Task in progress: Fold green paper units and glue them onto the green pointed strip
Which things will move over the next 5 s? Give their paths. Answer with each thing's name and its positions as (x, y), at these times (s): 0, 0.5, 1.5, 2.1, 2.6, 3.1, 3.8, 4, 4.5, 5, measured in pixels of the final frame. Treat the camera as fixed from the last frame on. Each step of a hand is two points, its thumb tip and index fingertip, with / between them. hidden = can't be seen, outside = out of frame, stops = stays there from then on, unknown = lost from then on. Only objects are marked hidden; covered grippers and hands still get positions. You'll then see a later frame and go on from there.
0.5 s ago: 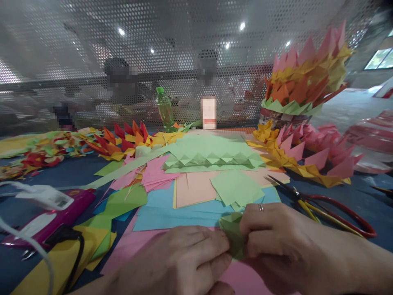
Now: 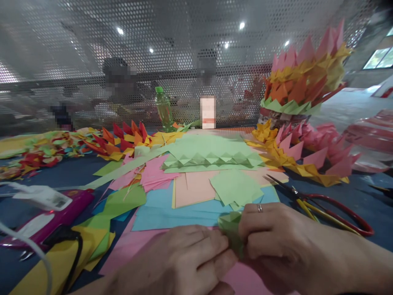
folded green paper unit: (232, 231) (232, 228) (236, 232) (238, 236) (231, 232) (232, 243) (229, 243) stops
right hand: (256, 253)/(267, 274) (263, 256)/(265, 276) (250, 262)/(273, 286) (264, 234)/(239, 236) (250, 247)/(255, 259) (250, 249)/(245, 263) (251, 250)/(245, 269) (250, 250)/(246, 268) (246, 246)/(242, 266) (248, 251)/(254, 280)

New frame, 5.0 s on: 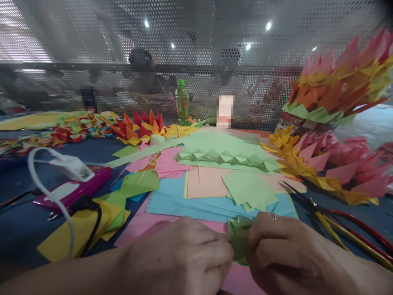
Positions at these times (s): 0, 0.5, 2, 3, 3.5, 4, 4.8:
folded green paper unit: (239, 238) (241, 238) (244, 239) (249, 243) (245, 248) (241, 248) (238, 239)
left hand: (229, 286)/(219, 284) (227, 282)/(221, 283) outside/(232, 286) (238, 274)/(241, 273) (239, 291)/(255, 287) (227, 229)/(234, 233) (236, 221)/(231, 225)
right hand: (260, 253)/(265, 283) (251, 258)/(266, 280) (265, 264)/(254, 283) (275, 257)/(273, 271) (262, 257)/(258, 260) (251, 231)/(246, 228) (255, 228)/(241, 218)

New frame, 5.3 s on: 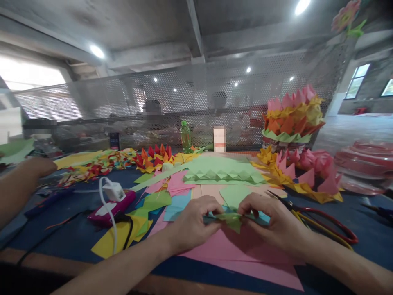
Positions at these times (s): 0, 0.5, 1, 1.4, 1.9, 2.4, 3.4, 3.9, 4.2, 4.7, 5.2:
folded green paper unit: (231, 220) (235, 232) (234, 236) (233, 234) (231, 236) (230, 236) (230, 233) (233, 228) (228, 199) (223, 187) (223, 189)
left hand: (224, 222)/(224, 223) (226, 235)/(231, 238) (234, 250)/(226, 255) (226, 246)/(222, 250) (218, 244)/(214, 246) (220, 241)/(217, 243) (220, 244)/(219, 267) (223, 229)/(228, 216) (232, 204)/(229, 210) (221, 188)/(222, 185) (223, 190)/(224, 187)
right hand: (245, 217)/(242, 221) (248, 232)/(256, 243) (244, 239)/(250, 255) (239, 236)/(246, 248) (240, 233)/(243, 237) (240, 232)/(245, 237) (246, 231)/(226, 224) (250, 232)/(235, 223) (240, 205)/(230, 193) (223, 189)/(222, 181) (223, 191)/(222, 183)

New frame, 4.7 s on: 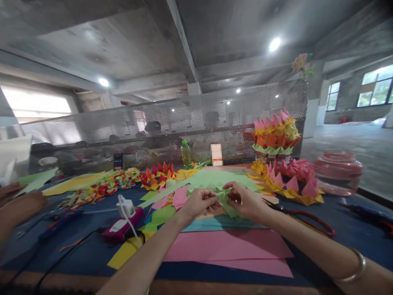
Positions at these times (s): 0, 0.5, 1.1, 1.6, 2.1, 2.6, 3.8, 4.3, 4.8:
right hand: (222, 199)/(221, 192) (223, 200)/(221, 193) (223, 199)/(221, 194) (224, 199)/(221, 195) (224, 201)/(224, 199) (225, 203)/(224, 202) (222, 201)/(223, 197) (222, 203)/(222, 199) (220, 207)/(219, 203)

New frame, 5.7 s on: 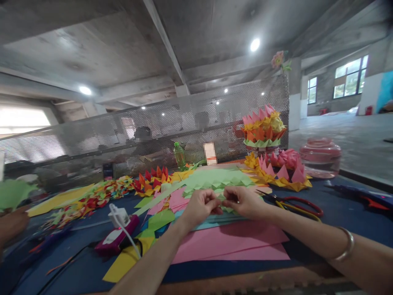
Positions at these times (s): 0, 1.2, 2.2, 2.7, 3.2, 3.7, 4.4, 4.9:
folded green paper unit: (222, 199) (221, 200) (221, 200) (220, 200) (222, 197) (227, 202) (228, 206) (235, 207)
green pointed paper strip: (216, 185) (216, 185) (216, 185) (216, 185) (216, 185) (224, 183) (193, 184) (189, 205)
left hand: (224, 200)/(223, 199) (223, 202)/(222, 201) (225, 204)/(223, 202) (221, 204)/(219, 202) (219, 202)/(216, 201) (229, 178)/(227, 172) (231, 177)/(229, 173) (224, 197)/(222, 193)
right hand: (219, 204)/(218, 197) (221, 205)/(219, 199) (220, 203)/(220, 197) (220, 203)/(219, 197) (222, 197)/(221, 191) (230, 201)/(228, 196) (231, 210)/(229, 205) (242, 202)/(241, 197)

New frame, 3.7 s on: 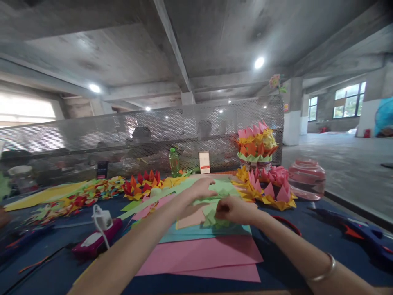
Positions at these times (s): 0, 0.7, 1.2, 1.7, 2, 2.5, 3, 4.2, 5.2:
folded green paper unit: (210, 215) (211, 219) (217, 222) (213, 225) stops
green pointed paper strip: (212, 194) (181, 193) (173, 214) (157, 219) (157, 217) (163, 216) (165, 212) (168, 213) (169, 212)
dark blue hot glue gun: (348, 225) (348, 225) (348, 225) (348, 225) (343, 221) (347, 203) (239, 174) (240, 204) (240, 205)
left hand: (218, 190)/(217, 184) (219, 190)/(218, 185) (209, 209)/(208, 205) (199, 214)/(201, 216) (202, 217)/(202, 217) (211, 214)/(204, 214) (208, 209)/(202, 208) (211, 208)/(206, 210) (210, 208)/(206, 210)
right hand: (214, 214)/(214, 209) (215, 223)/(214, 218) (226, 216)/(226, 211) (361, 228)/(366, 223) (360, 235)/(366, 234) (348, 213)/(352, 220) (239, 187)/(241, 188) (238, 212)/(239, 210) (239, 210)/(241, 210)

